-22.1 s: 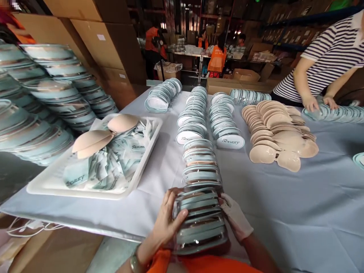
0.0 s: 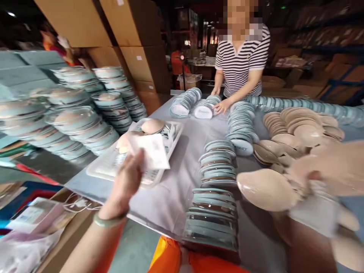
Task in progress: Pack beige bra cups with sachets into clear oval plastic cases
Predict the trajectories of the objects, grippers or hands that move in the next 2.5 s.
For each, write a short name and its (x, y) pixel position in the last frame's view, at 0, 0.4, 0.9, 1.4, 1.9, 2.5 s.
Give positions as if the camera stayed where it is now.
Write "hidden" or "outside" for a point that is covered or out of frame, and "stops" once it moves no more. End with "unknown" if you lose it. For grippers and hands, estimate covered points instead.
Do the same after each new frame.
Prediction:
row of clear oval plastic cases: (215, 193) (215, 193) (212, 191) (214, 189) (216, 187) (218, 183)
beige bra cups: hidden (216, 181) (217, 236) (216, 227) hidden hidden

